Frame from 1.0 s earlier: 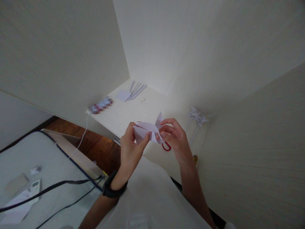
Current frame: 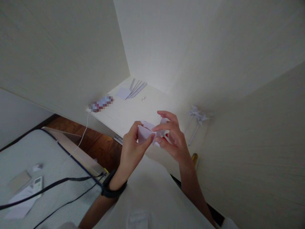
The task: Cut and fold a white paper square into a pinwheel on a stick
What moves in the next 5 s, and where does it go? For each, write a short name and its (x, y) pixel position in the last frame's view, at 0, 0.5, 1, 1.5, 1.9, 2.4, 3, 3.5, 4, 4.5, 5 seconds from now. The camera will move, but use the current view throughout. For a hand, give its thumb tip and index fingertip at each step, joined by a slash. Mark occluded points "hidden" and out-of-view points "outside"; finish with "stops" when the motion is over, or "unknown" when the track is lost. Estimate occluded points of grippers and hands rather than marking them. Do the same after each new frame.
right hand: (155, 137)/(152, 132) (167, 125)/(164, 120) (164, 126)/(168, 127) (155, 132)/(155, 132) (155, 133)/(152, 133) (156, 134)/(152, 135) (154, 132)/(153, 127) (167, 123)/(164, 129) (164, 122)/(163, 134) (164, 124)/(164, 137) (164, 129)/(165, 135)

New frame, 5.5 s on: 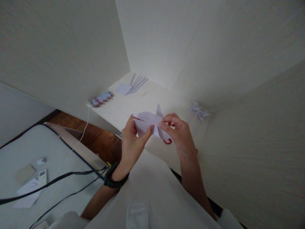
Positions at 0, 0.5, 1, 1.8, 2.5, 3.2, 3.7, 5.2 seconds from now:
left hand: (153, 125)/(147, 123) (153, 125)/(147, 123) (155, 125)/(147, 120) (156, 126)/(146, 121) (155, 125)/(146, 120) (154, 127)/(144, 123) (155, 129)/(148, 120) (140, 117)/(149, 124)
right hand: (159, 123)/(159, 124) (159, 123)/(160, 125) (159, 123)/(160, 125) (159, 123)/(161, 126) (159, 123)/(161, 126) (157, 128)/(156, 127) (158, 130)/(156, 128) (160, 125)/(159, 123)

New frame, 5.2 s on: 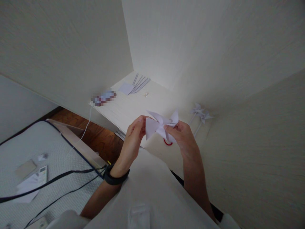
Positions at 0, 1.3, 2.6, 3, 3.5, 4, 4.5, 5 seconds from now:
white paper pinwheel: (161, 126) (161, 126) (160, 127) (158, 126) (159, 127) (158, 126) (150, 119) (130, 110)
left hand: (143, 116)/(152, 124) (160, 127)/(153, 124) (159, 126)/(153, 128) (158, 126)/(153, 126) (159, 128)/(152, 126) (158, 126)/(151, 123) (146, 119)/(142, 117) (129, 111)/(128, 112)
right hand: (163, 126)/(161, 124) (160, 127)/(158, 124) (159, 127)/(158, 126) (159, 126)/(157, 125) (159, 127)/(158, 125) (158, 127)/(158, 126) (156, 121)/(156, 121) (142, 94)/(144, 92)

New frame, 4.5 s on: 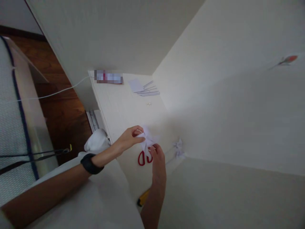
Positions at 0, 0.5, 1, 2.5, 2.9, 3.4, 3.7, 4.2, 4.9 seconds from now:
white paper pinwheel: (148, 140) (134, 118) (133, 114) (154, 130) (177, 153) (179, 157) (172, 146) (170, 145) (169, 145)
small white pin: hidden hidden hidden hidden (195, 163) (200, 183) (188, 179) (199, 173) (177, 162)
left hand: (146, 140)/(143, 134) (134, 118)/(130, 116) (132, 114)/(128, 113) (155, 131)/(150, 125) (176, 152)/(171, 145) (177, 154)/(168, 150) (171, 146)/(164, 141) (168, 144)/(160, 140) (167, 145)/(161, 141)
right hand: (151, 146)/(150, 143) (148, 104)/(150, 102) unknown

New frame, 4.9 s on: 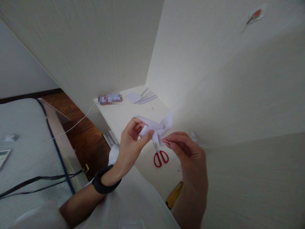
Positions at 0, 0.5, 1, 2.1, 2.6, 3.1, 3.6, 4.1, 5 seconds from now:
white paper pinwheel: (156, 129) (157, 131) (158, 131) (156, 131) (156, 130) (157, 132) (159, 134) (160, 140) (158, 136)
small white pin: (166, 141) (162, 137) (166, 134) (164, 137) (161, 135) hidden hidden hidden hidden
left hand: (155, 130)/(149, 128) (155, 133)/(154, 132) (155, 133)/(154, 133) (155, 132)/(152, 132) (154, 133)/(152, 132) (151, 134)/(153, 132) (153, 137)/(157, 135) (154, 140)/(158, 138) (154, 138)/(156, 135)
right hand: (169, 142)/(167, 140) (164, 138)/(165, 138) (168, 134)/(168, 129) (163, 136)/(170, 135) (163, 134)/(165, 139) (161, 134)/(158, 136) (158, 137)/(166, 136) (160, 142)/(171, 141) (156, 142)/(166, 138)

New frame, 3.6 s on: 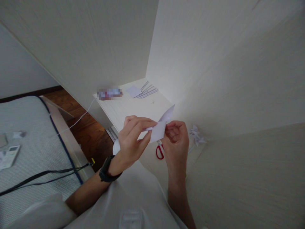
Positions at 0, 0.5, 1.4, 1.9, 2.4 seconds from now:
left hand: (154, 129)/(157, 126) (154, 131)/(158, 129) (154, 130)/(156, 127) (155, 124)/(151, 118) (160, 128)/(156, 122)
right hand: (159, 129)/(167, 127) (160, 133)/(172, 132) (157, 133)/(167, 129) (161, 132)/(166, 122) (158, 134)/(158, 125)

